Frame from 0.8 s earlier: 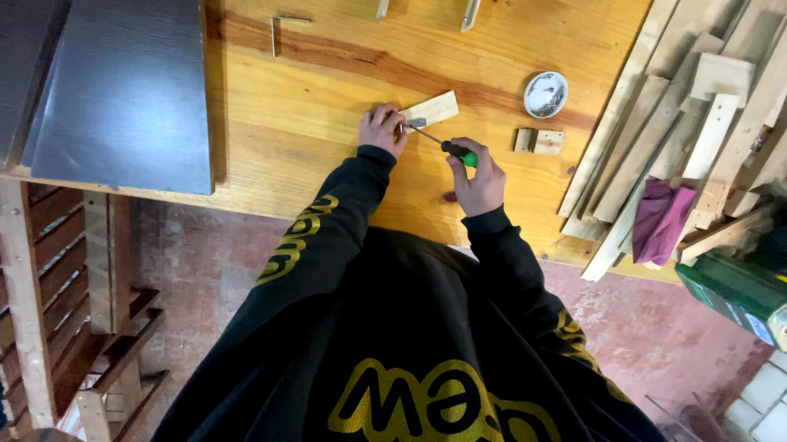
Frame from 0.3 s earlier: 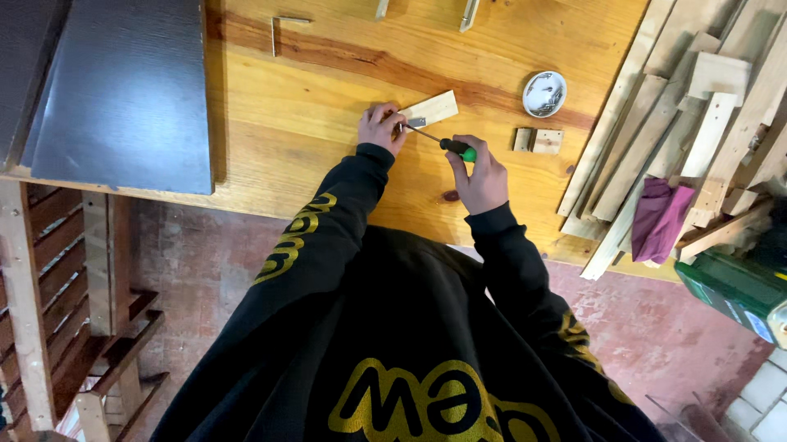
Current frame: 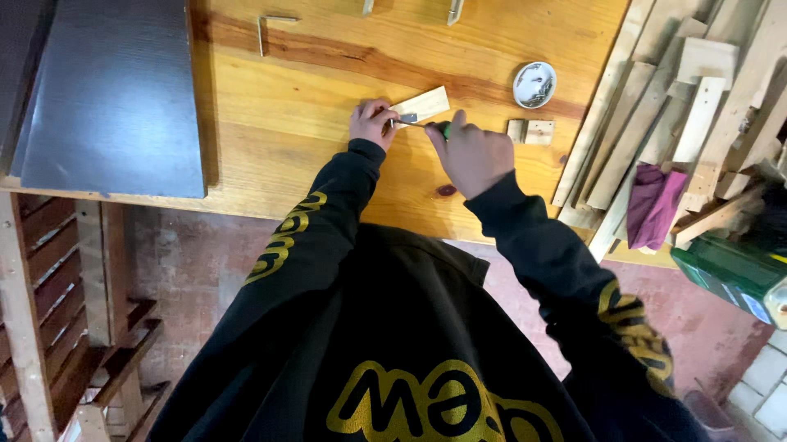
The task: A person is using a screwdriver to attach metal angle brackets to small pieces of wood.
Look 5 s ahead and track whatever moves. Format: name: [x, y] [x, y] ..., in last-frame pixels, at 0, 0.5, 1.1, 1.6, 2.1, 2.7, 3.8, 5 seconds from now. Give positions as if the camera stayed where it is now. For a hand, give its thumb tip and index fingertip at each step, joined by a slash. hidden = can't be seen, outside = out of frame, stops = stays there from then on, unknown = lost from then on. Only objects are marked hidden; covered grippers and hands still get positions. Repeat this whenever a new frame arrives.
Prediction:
green and black handled screwdriver: [428, 126] [420, 124] [436, 124] [419, 133] [423, 134] [431, 134] [457, 155] [490, 142]
small pale wood piece with metal angle bracket: [418, 107] [422, 107] [422, 107] [422, 110] [422, 111] [422, 112] [419, 114] [415, 122]
left hand: [396, 125]/[396, 119] [398, 125]/[400, 119] [402, 126]/[401, 120] [396, 125]/[400, 123] [397, 127]/[400, 122] [397, 128]/[399, 121] [406, 123]/[396, 126] [366, 134]/[361, 136]
right hand: [432, 131]/[462, 123] [433, 128]/[436, 126] [438, 126]/[471, 115] [427, 140]/[425, 141] [432, 144]/[424, 124] [435, 140]/[452, 143] [408, 129]/[414, 126] [436, 141]/[436, 101]

